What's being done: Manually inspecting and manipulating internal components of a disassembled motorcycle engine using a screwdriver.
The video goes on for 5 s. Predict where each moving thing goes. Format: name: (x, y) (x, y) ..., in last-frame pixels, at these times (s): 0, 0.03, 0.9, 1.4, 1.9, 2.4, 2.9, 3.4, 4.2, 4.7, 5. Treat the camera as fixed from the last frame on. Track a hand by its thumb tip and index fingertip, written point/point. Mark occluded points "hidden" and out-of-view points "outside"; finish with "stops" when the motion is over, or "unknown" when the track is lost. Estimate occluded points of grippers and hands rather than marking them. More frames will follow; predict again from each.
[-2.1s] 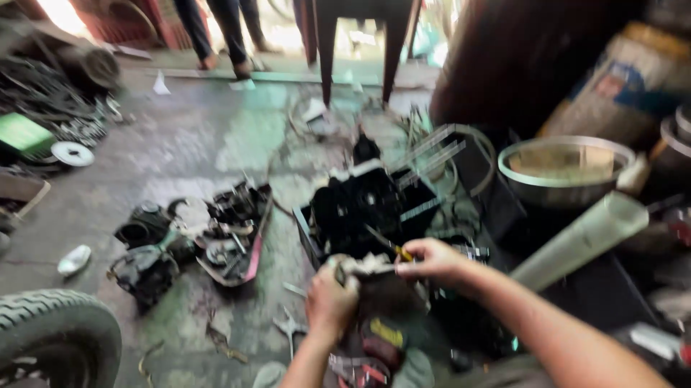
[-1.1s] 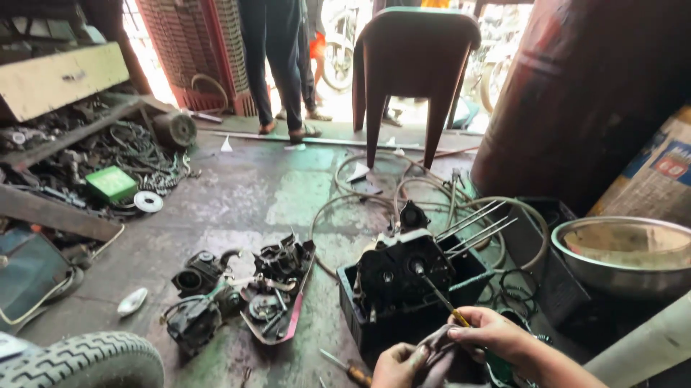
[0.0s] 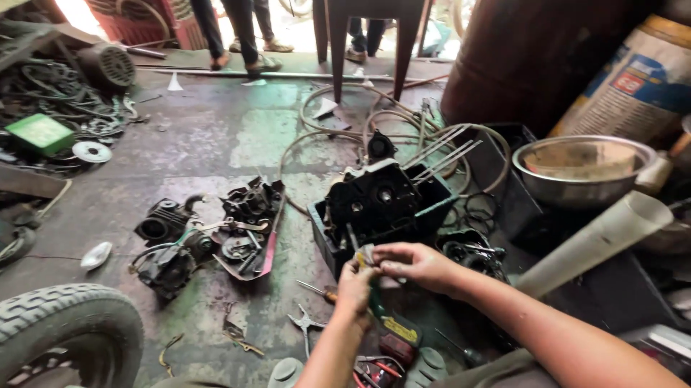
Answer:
green-handled screwdriver with yellow sleeve: (363, 269) (364, 270) (345, 260) (365, 249) (365, 247) (361, 242) (351, 200) (352, 197) (358, 198) (348, 193) (353, 184)
dirty grey rag: (373, 264) (376, 259) (328, 272) (362, 263) (360, 260) (356, 257) (348, 216) (344, 216) (344, 212) (337, 200) (340, 205)
left hand: (376, 263)/(371, 253) (377, 260)/(371, 250) (339, 277)/(325, 265) (364, 264)/(363, 243) (358, 258)/(360, 236) (366, 253)/(358, 229) (340, 206)/(334, 190) (357, 204)/(350, 209) (352, 209)/(342, 193) (346, 207)/(342, 177) (328, 195)/(329, 173)
right hand: (385, 266)/(373, 250) (387, 264)/(375, 247) (382, 271)/(386, 265) (368, 268)/(365, 225) (363, 267)/(365, 231) (373, 248)/(369, 234) (370, 200)/(358, 192) (364, 198)/(356, 188) (374, 199)/(363, 184) (362, 204)/(354, 180) (370, 193)/(359, 177)

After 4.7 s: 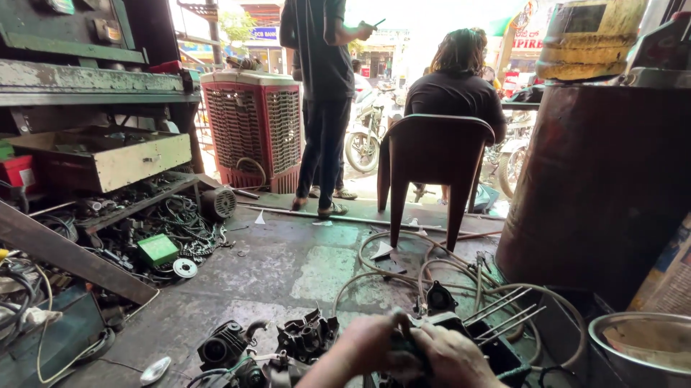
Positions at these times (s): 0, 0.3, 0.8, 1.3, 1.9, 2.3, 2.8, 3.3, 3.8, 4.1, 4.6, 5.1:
green-handled screwdriver with yellow sleeve: (408, 343) (414, 335) (401, 302) (403, 335) (417, 372) outside outside outside outside (428, 369) (474, 378) outside
dirty grey rag: (397, 350) (401, 360) (376, 331) (381, 353) outside outside outside outside outside outside outside outside
left hand: (407, 361)/(402, 323) (388, 345)/(389, 320) (372, 293)/(368, 291) (399, 348)/(385, 332) outside/(403, 364) outside outside outside outside outside/(413, 386) outside outside
right hand: (424, 357)/(415, 327) (434, 348)/(421, 327) (440, 313)/(442, 320) (420, 344)/(416, 335) (449, 386)/(446, 373) outside outside outside outside (445, 382)/outside outside outside

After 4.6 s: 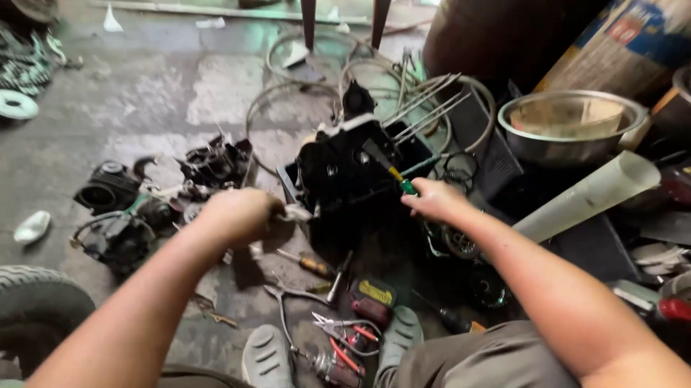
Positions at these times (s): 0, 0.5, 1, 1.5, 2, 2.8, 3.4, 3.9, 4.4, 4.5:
green-handled screwdriver with yellow sleeve: (397, 176) (364, 206) (348, 206) (343, 210) (344, 218) (342, 225) (340, 234) stops
dirty grey rag: (265, 239) (269, 246) (266, 216) (262, 190) (263, 187) stops
left hand: (272, 233)/(283, 216) (266, 246)/(262, 240) (267, 221)/(264, 203) (299, 223)/(278, 178) (307, 216)/(277, 173) (308, 217)/(280, 177) stops
right hand: (398, 198)/(401, 198) (380, 218)/(373, 203) (367, 220)/(356, 205) (367, 223)/(349, 209) (359, 233)/(346, 218) (354, 240)/(345, 224) (349, 248)/(344, 233) stops

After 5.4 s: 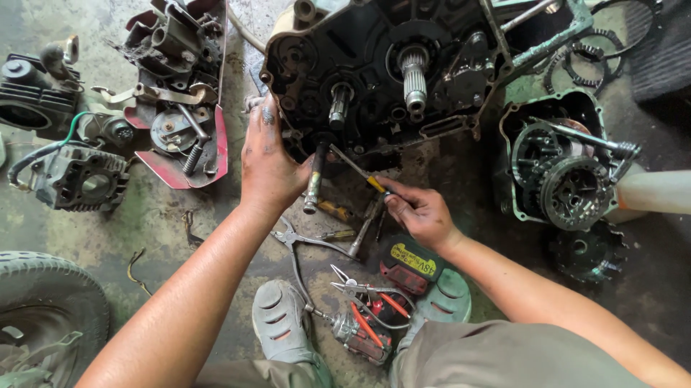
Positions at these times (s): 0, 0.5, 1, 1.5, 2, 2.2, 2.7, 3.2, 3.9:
green-handled screwdriver with yellow sleeve: (376, 184) (388, 184) (385, 178) (382, 182) (386, 175) stops
right hand: (389, 202)/(380, 180) (399, 208)/(393, 180) (398, 202)/(392, 172) (392, 202)/(387, 176) (400, 202)/(392, 173) stops

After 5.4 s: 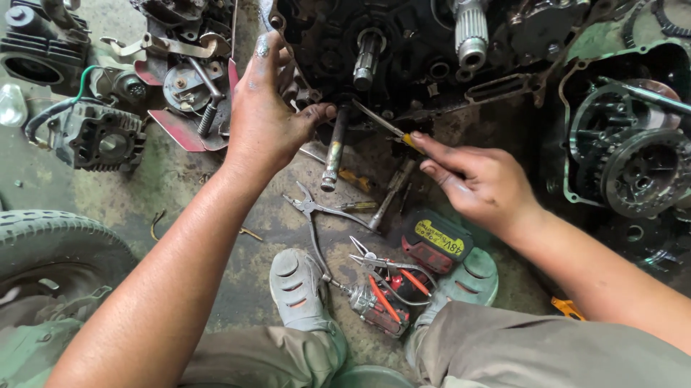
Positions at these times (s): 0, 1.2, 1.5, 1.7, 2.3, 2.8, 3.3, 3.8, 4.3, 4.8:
green-handled screwdriver with yellow sleeve: (409, 140) (428, 141) (430, 125) (443, 141) (454, 226) (366, 255) stops
dirty grey rag: hidden hidden hidden hidden (260, 257) (232, 217) (227, 214) (240, 219) (233, 218) (231, 214)
left hand: (333, 113)/(277, 32) (334, 113)/(282, 33) (331, 109)/(281, 22) (302, 130)/(281, 43) (161, 337)/(187, 318) (161, 298)/(178, 275) (163, 281)/(185, 241) (168, 300)/(175, 241) (160, 286)/(166, 224) (155, 294)/(176, 228)
right hand: (425, 170)/(416, 137) (439, 161)/(421, 140) (440, 153)/(425, 127) (463, 182)/(447, 141) (483, 304)/(447, 252) (434, 311)/(403, 253) (421, 336)/(489, 311) (429, 336)/(519, 347) (380, 240)/(397, 198) (373, 176)/(372, 152)

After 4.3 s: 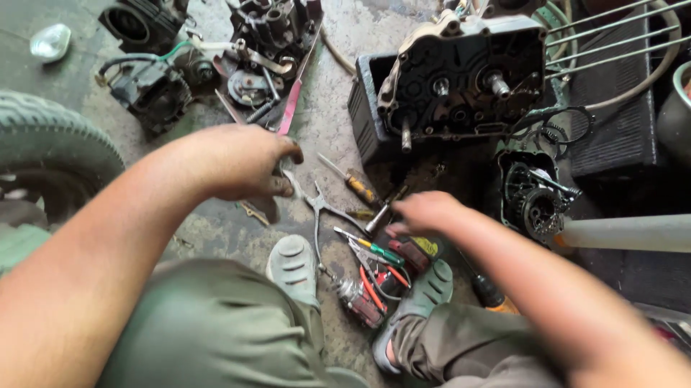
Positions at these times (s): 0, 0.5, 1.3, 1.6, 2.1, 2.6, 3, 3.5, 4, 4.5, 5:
dirty grey rag: (268, 200) (271, 194) (305, 212) (311, 213) stops
screwdriver with worn amber handle: (355, 185) (357, 193) (483, 135) (480, 137) (472, 146) (467, 166) (454, 182) (463, 179) (450, 177) (438, 184) (431, 187)
left hand: (284, 198)/(291, 162) (294, 196)/(305, 163) (337, 193)/(339, 153) (367, 139)/(367, 75) (377, 136)/(383, 67) (386, 134)/(387, 51) (392, 132)/(392, 82) (391, 135)/(380, 90) (390, 135)/(391, 86) stops
right hand: (390, 236)/(401, 213) (372, 203)/(374, 186) (481, 162)/(476, 134) (481, 163)/(473, 136) (477, 177)/(468, 150) (467, 193)/(473, 177) (443, 210)/(452, 190) (450, 206)/(461, 186) (435, 206)/(445, 180) (421, 212)/(431, 187) (416, 212)/(427, 189)

